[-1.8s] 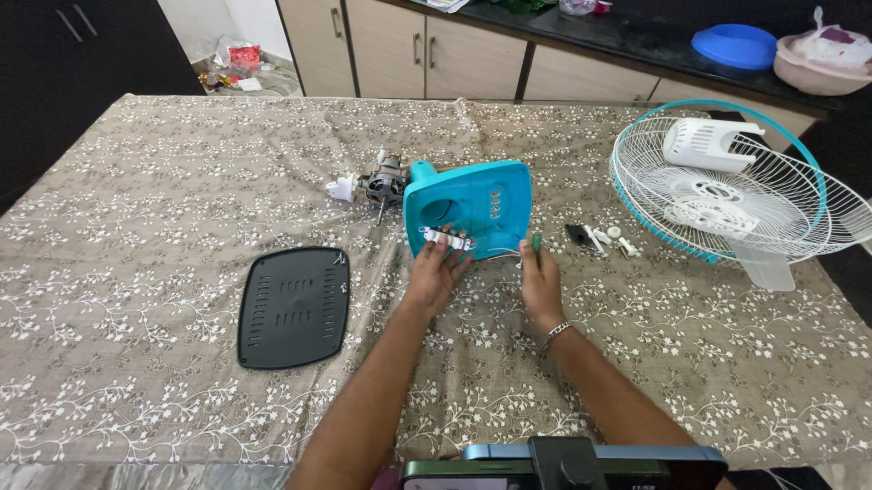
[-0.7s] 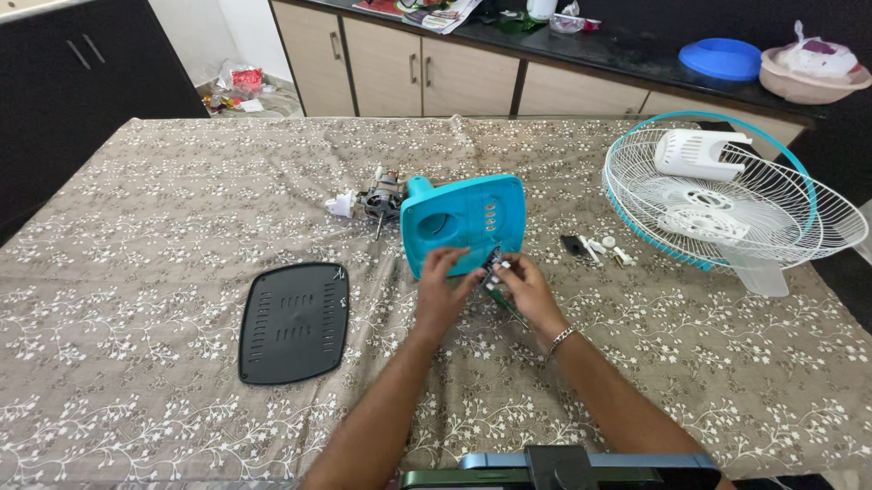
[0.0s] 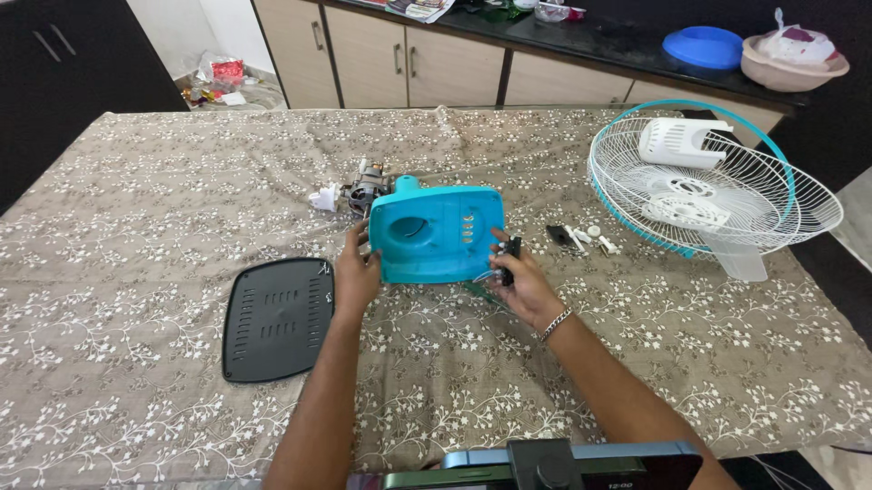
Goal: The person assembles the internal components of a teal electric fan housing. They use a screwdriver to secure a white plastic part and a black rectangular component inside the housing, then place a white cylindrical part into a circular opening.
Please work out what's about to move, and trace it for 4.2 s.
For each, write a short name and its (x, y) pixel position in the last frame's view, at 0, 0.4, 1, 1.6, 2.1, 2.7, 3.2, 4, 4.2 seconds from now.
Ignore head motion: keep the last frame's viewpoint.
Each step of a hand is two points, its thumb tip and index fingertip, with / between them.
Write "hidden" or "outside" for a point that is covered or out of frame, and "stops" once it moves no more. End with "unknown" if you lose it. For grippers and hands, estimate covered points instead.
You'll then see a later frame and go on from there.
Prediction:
black switch block with white buttons: (510, 260) (485, 248) (498, 249) (489, 252) (482, 254) (469, 267) stops
left hand: (379, 250)/(368, 219) (412, 217)/(398, 181) (483, 254)/(489, 226) (472, 290)/(474, 264) (474, 288)/(469, 261) (464, 256)/(464, 246) (467, 250)/(465, 243) stops
right hand: (492, 256)/(493, 232) (483, 247)/(480, 234) (495, 242)/(500, 237) (482, 248)/(491, 241) (478, 251)/(483, 236) (464, 272)/(471, 249) stops

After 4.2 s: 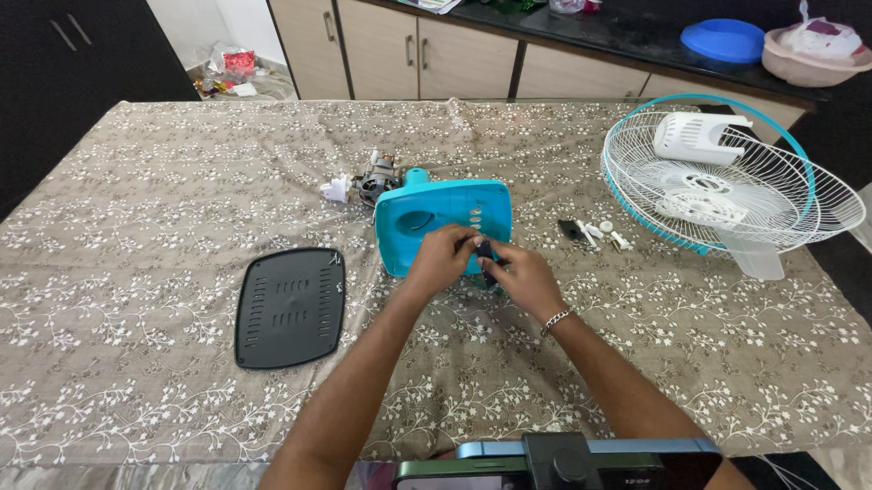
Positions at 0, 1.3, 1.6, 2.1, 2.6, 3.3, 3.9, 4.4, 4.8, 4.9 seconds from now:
black switch block with white buttons: (486, 259) (490, 260) (492, 262) (489, 260) (487, 263) (528, 241) (516, 237) (497, 235) (487, 233) (485, 231)
left hand: (477, 239)/(478, 234) (482, 255)/(483, 252) (484, 249)/(488, 249) (481, 248)/(484, 247) (481, 255)/(480, 252) (513, 273)/(509, 250) (504, 269)/(502, 254) (459, 201)/(456, 178) (463, 190)/(452, 178) (464, 191)/(452, 179)
right hand: (479, 262)/(486, 240) (496, 257)/(492, 248) (499, 255)/(491, 256) (497, 252)/(489, 255) (492, 256)/(486, 261) (557, 219)/(526, 230) (526, 228)/(514, 220) (492, 242)/(495, 219) (485, 232)/(494, 212) (483, 231)/(496, 212)

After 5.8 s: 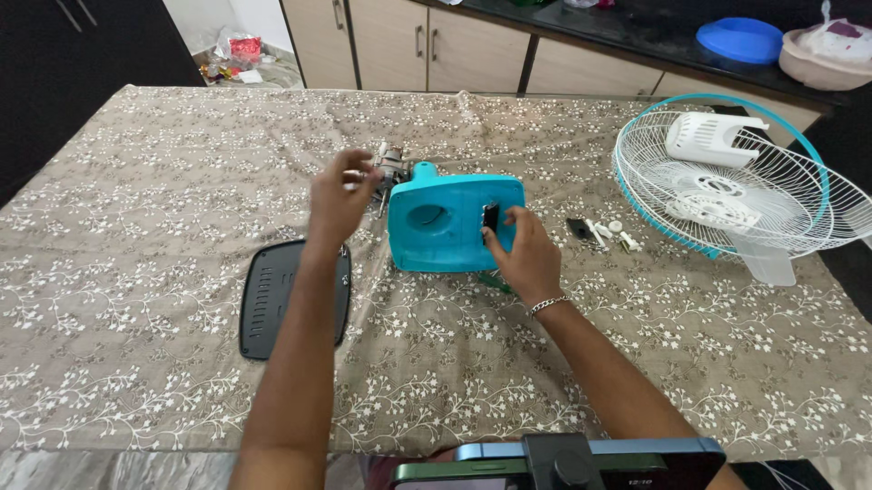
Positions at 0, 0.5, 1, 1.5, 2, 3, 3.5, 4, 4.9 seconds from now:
small metal screw: hidden hidden (336, 282) (432, 257) (490, 250) (497, 238) (488, 215) (495, 209) (494, 208)
left hand: (381, 174)/(373, 161) (338, 294)/(335, 279) (335, 282)/(331, 277) (429, 259)/(429, 253) (491, 256)/(492, 241) (473, 227)/(492, 203) (473, 217)/(486, 203) (476, 216)/(486, 203) (479, 213)/(488, 201)
right hand: (486, 232)/(509, 216) (456, 258)/(469, 253) (456, 269)/(468, 271) (465, 263)/(453, 254) (503, 253)/(495, 247) (504, 238)/(497, 232) (495, 213)/(491, 211) (498, 211)/(495, 211) (493, 206)/(497, 206)

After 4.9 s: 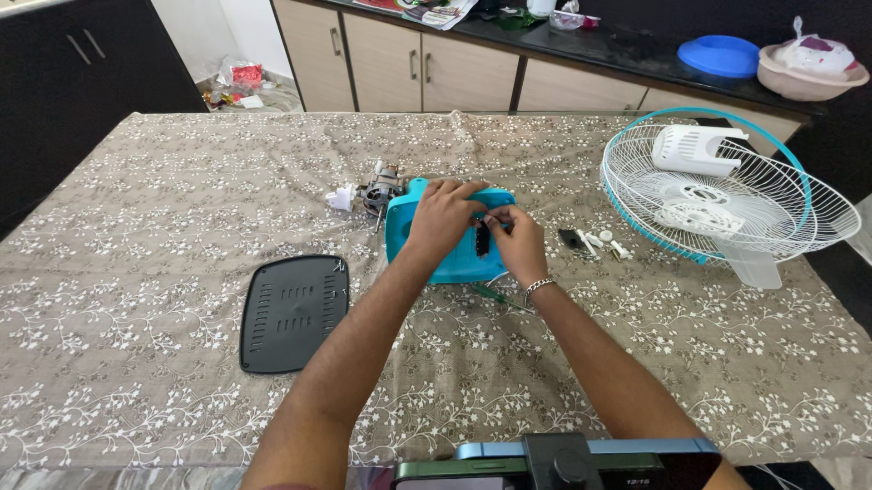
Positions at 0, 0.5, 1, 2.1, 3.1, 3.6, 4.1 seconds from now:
right hand: (488, 218)/(492, 217) (488, 219)/(497, 224) (488, 219)/(494, 216) (486, 230)/(495, 219) (479, 316)/(477, 309) (486, 311)/(486, 308) (495, 311)/(483, 311)

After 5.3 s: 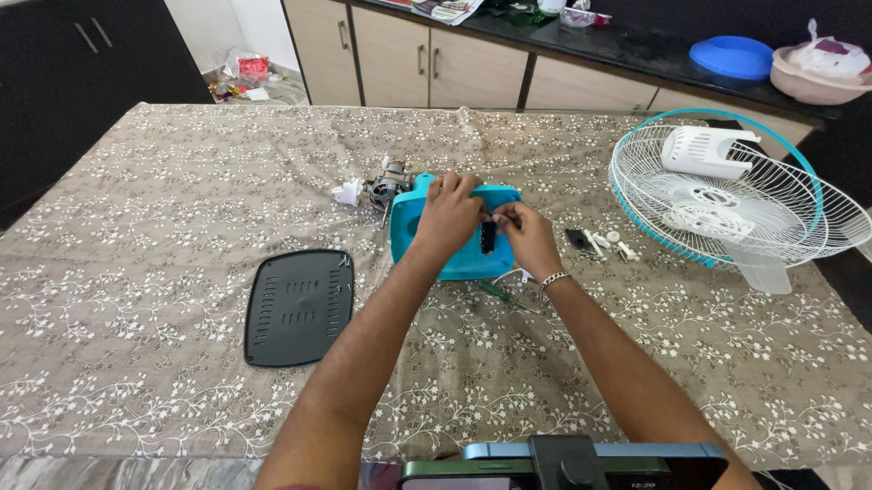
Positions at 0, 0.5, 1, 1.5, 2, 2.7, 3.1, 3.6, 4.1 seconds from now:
green-handled screwdriver: (497, 293) (497, 293) (497, 293) (497, 293) (497, 293) (523, 254) (520, 246) stops
right hand: (496, 216)/(496, 215) (495, 217)/(496, 215) (493, 215)/(498, 212) (492, 219)/(513, 222) (494, 285)/(511, 280) (509, 263)/(511, 255) (508, 248)/(520, 235) (501, 253)/(510, 239) (501, 249)/(512, 237)

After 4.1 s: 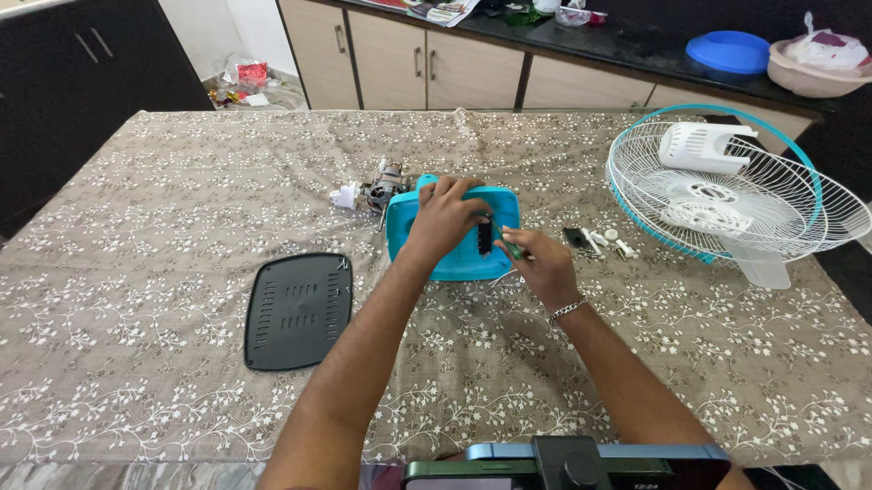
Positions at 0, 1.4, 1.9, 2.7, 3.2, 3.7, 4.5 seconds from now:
green-handled screwdriver: (511, 245) (506, 240) (500, 233) (498, 231) (493, 235) (503, 245) (500, 230)
right hand: (498, 248)/(508, 236) (496, 248)/(511, 232) (504, 252)/(494, 239) (503, 256)/(495, 244) (499, 263)/(483, 249) (495, 258)/(486, 244) (508, 251)/(492, 239)

